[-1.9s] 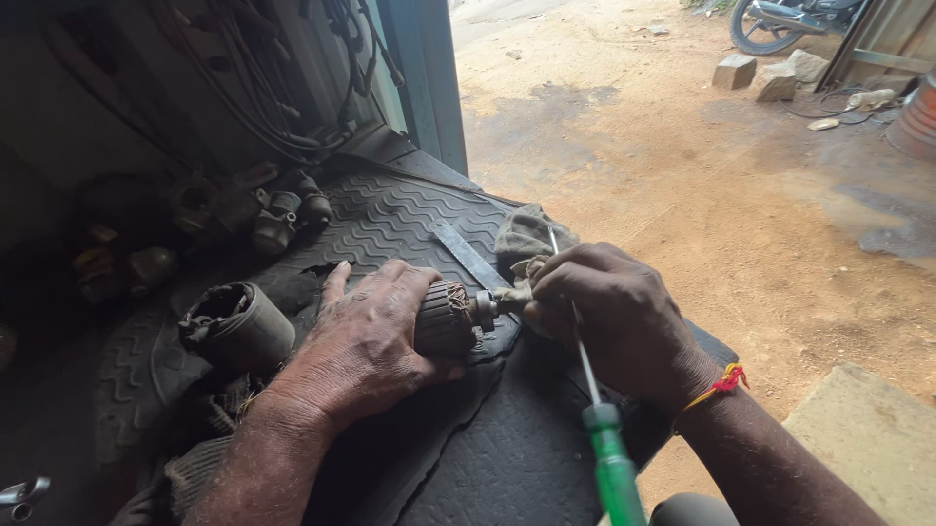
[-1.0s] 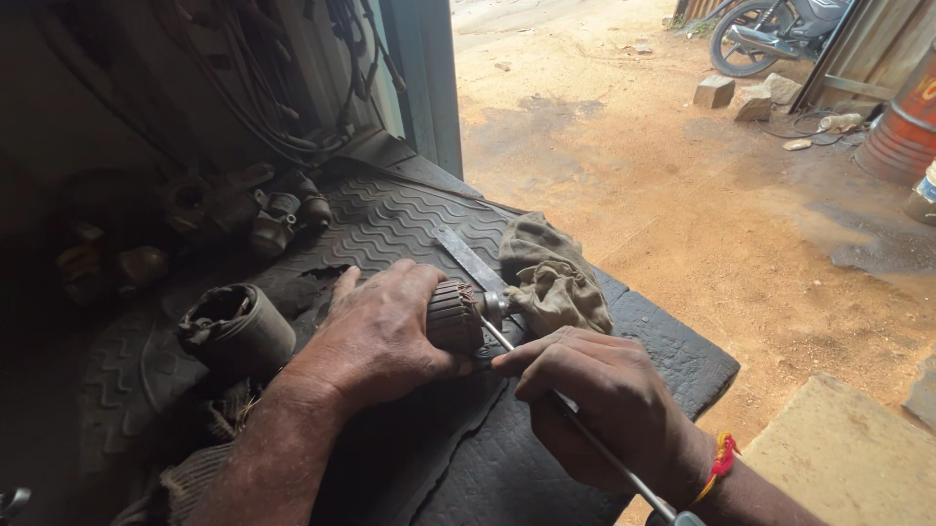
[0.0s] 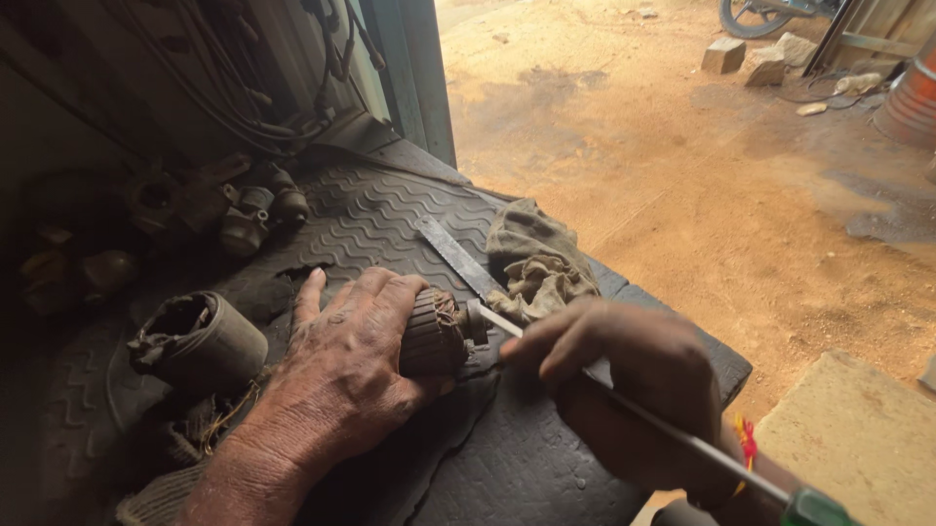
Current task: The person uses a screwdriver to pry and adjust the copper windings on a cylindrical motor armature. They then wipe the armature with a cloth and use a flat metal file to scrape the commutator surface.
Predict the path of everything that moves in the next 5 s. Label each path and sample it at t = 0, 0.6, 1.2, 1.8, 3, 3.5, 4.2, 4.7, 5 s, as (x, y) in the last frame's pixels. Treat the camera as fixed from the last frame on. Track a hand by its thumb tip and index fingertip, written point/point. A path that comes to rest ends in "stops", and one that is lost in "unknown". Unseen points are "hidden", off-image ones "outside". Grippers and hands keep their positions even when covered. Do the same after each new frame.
green-handled screwdriver: (739, 470) (720, 144) (618, 108) (611, 125) (574, 132) (587, 138) (695, 117) (501, 254) (455, 278)
motor armature with copper windings: (418, 333) (421, 349) (415, 344) (418, 354) (408, 348) (410, 353) (401, 360) (389, 375) (386, 377)
dirty olive cloth rag: (538, 266) (538, 266) (538, 266) (538, 266) (538, 266) (538, 266) (538, 266) (520, 302) (492, 268)
left hand: (447, 386)/(420, 278) (440, 403)/(420, 293) (430, 394)/(414, 289) (433, 409)/(420, 302) (420, 401)/(405, 307) (422, 410)/(406, 306) (418, 418)/(399, 312) (410, 438)/(391, 327) (405, 441)/(392, 323)
right hand: (560, 371)/(557, 374) (561, 208)/(548, 164) (529, 188)/(530, 152) (513, 210)/(526, 193) (486, 234)/(497, 206) (488, 233)/(502, 211) (596, 169)/(573, 179) (491, 328)/(490, 335) (441, 349)/(448, 359)

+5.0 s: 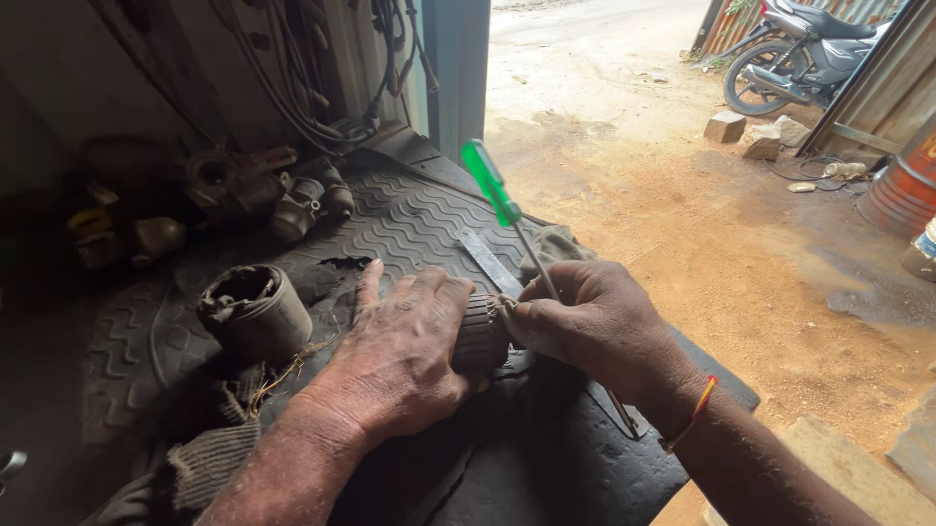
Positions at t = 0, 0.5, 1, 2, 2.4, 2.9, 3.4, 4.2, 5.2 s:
green-handled screwdriver: (534, 256) (778, 165) (809, 357) (661, 459) (694, 446) (737, 430) (707, 417) (652, 493) (741, 412)
dirty olive cloth rag: (553, 257) (564, 297) stops
right hand: (519, 311)/(518, 323) (722, 230)/(691, 253) (664, 322)/(665, 305) (557, 376)/(544, 365) (585, 389)/(569, 379) (620, 368)/(610, 358) (598, 371)/(581, 360) (567, 403)/(549, 398) (632, 384)/(620, 382)

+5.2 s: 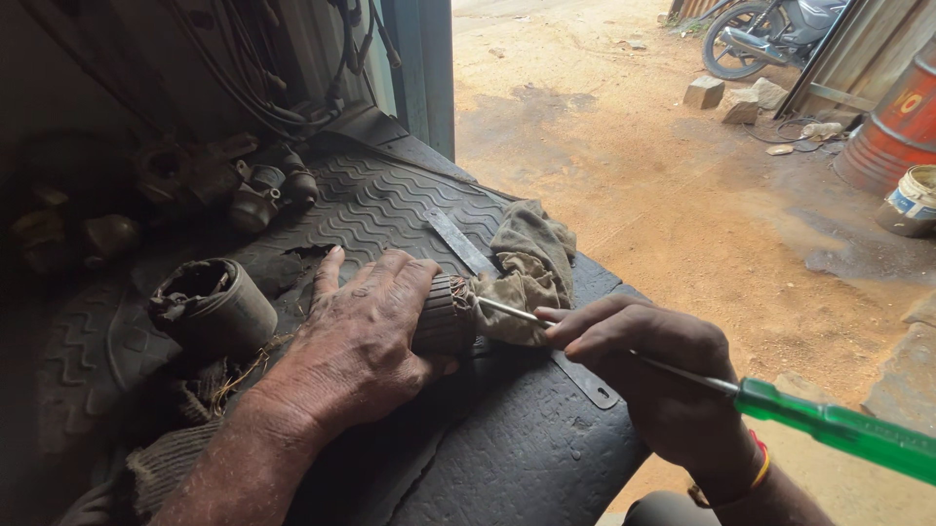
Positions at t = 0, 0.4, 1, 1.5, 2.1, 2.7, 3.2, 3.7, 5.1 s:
green-handled screwdriver: (699, 378) (724, 377) (659, 381) (663, 249) (657, 262) (663, 270) (656, 275) (660, 215) (706, 469)
motor armature with copper windings: (431, 314) (433, 316) (432, 315) (437, 334) (434, 349) (441, 350) (429, 320) (435, 335) (438, 330)
left hand: (449, 367)/(438, 266) (450, 367)/(435, 272) (447, 361)/(437, 263) (458, 385)/(438, 266) (442, 413)/(433, 314) (461, 428)/(426, 342) (446, 389)/(417, 296) (450, 395)/(425, 307) (463, 405)/(433, 338)
right hand: (592, 357)/(579, 356) (616, 351)/(604, 348) (538, 339)/(534, 340) (560, 281)/(536, 283) (554, 302)/(534, 307) (547, 313)/(537, 315) (538, 286)/(527, 291) (554, 251)/(542, 261) (578, 433)/(582, 433)

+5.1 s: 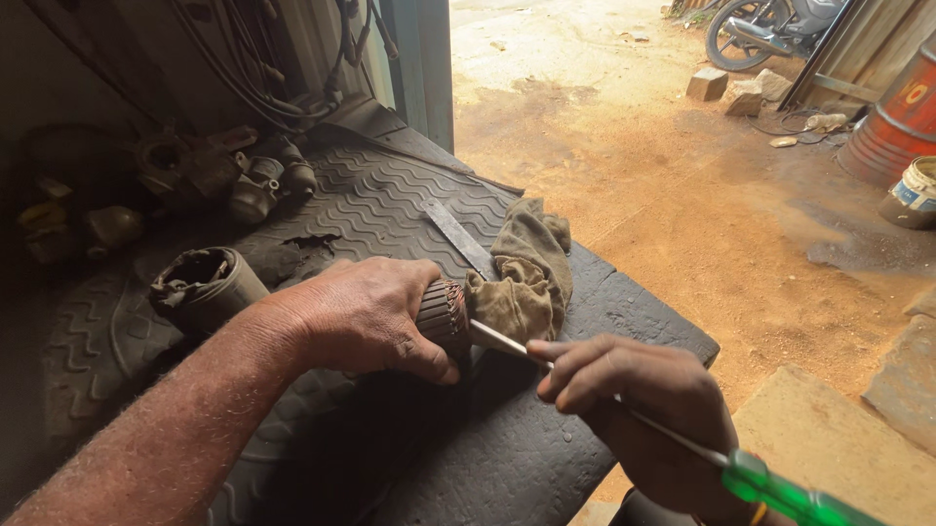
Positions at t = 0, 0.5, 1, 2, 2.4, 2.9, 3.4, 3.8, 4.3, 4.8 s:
green-handled screwdriver: (684, 441) (690, 432) (653, 370) (701, 380) (690, 381) (634, 352) (675, 364) (677, 349) (679, 317) (588, 284)
motor armature with copper windings: (430, 314) (433, 314) (430, 317) (427, 284) (414, 265) (415, 261) (424, 258) (426, 264) (424, 274) (423, 279)
dirty olive cloth rag: (524, 278) (524, 278) (524, 278) (524, 278) (524, 278) (524, 278) (524, 278) (524, 278) (524, 278) (486, 251)
left hand: (454, 386)/(425, 323) (448, 384)/(433, 323) (444, 390)/(421, 313) (453, 347)/(444, 259) (440, 314)/(435, 262) (431, 308)/(433, 262) (444, 313)/(443, 257) (438, 314)/(437, 257) (441, 326)/(440, 255) (439, 337)/(441, 253)
right hand: (563, 410)/(567, 409) (573, 413)/(571, 414) (563, 346)/(541, 356) (592, 362)/(579, 343) (575, 352)/(564, 337) (536, 337)/(524, 320) (577, 329)/(565, 311) (580, 323)/(565, 303) (583, 276)/(565, 251) (513, 244)/(511, 243)

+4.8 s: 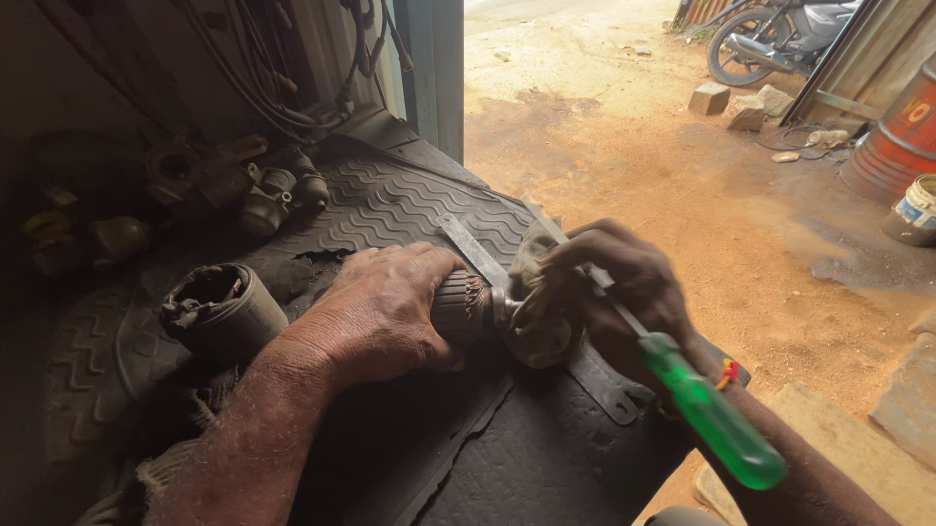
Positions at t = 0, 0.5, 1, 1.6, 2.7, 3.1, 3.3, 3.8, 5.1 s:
green-handled screwdriver: (629, 319) (742, 286) (618, 277) (631, 302) (752, 431) (708, 473) (704, 474) (628, 455) outside
motor armature with copper windings: (449, 307) (421, 288) (446, 305) (443, 309) (442, 310) (442, 310) (442, 309) (442, 309) (446, 326)
dirty olive cloth rag: (544, 295) (627, 286) (551, 318) (540, 349) (549, 324) stops
left hand: (468, 371)/(467, 279) (443, 344)/(451, 284) (469, 365)/(467, 281) (450, 362)/(453, 282) (451, 364)/(452, 280) (455, 368)/(452, 285) (461, 371)/(452, 295) (454, 367)/(445, 289) (436, 373)/(442, 287)
right hand: (548, 273)/(545, 271) (694, 201)/(686, 204) (545, 243)/(537, 236) (529, 309)/(531, 298) (629, 339)/(604, 299) (597, 396)/(584, 371) (589, 395)/(578, 368) (544, 378)/(529, 357) (520, 429)/(512, 404)

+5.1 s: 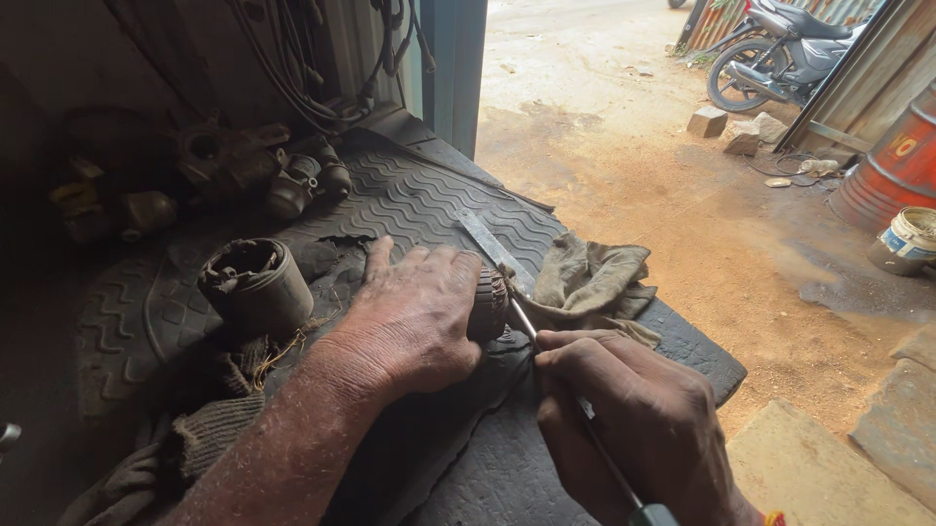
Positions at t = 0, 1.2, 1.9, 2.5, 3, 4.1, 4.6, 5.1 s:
green-handled screwdriver: (617, 475) (706, 491) (611, 458) (643, 469) (622, 475) (633, 499) (641, 490) (624, 473)
motor armature with copper windings: (472, 302) (473, 304) (473, 303) (469, 298) (469, 295) (474, 293) (474, 292) (467, 277)
left hand: (463, 344)/(470, 267) (476, 358)/(468, 267) (475, 355)/(470, 262) (472, 344)/(464, 274) (480, 345)/(468, 268) (485, 351)/(467, 279) (492, 350)/(474, 277) (501, 331)/(477, 236)
right hand: (550, 386)/(545, 363) (597, 381)/(588, 360) (549, 371)/(542, 346) (566, 390)/(553, 364) (558, 386)/(546, 368) (569, 417)/(564, 406) (558, 402)/(554, 388) (568, 415)/(553, 385)

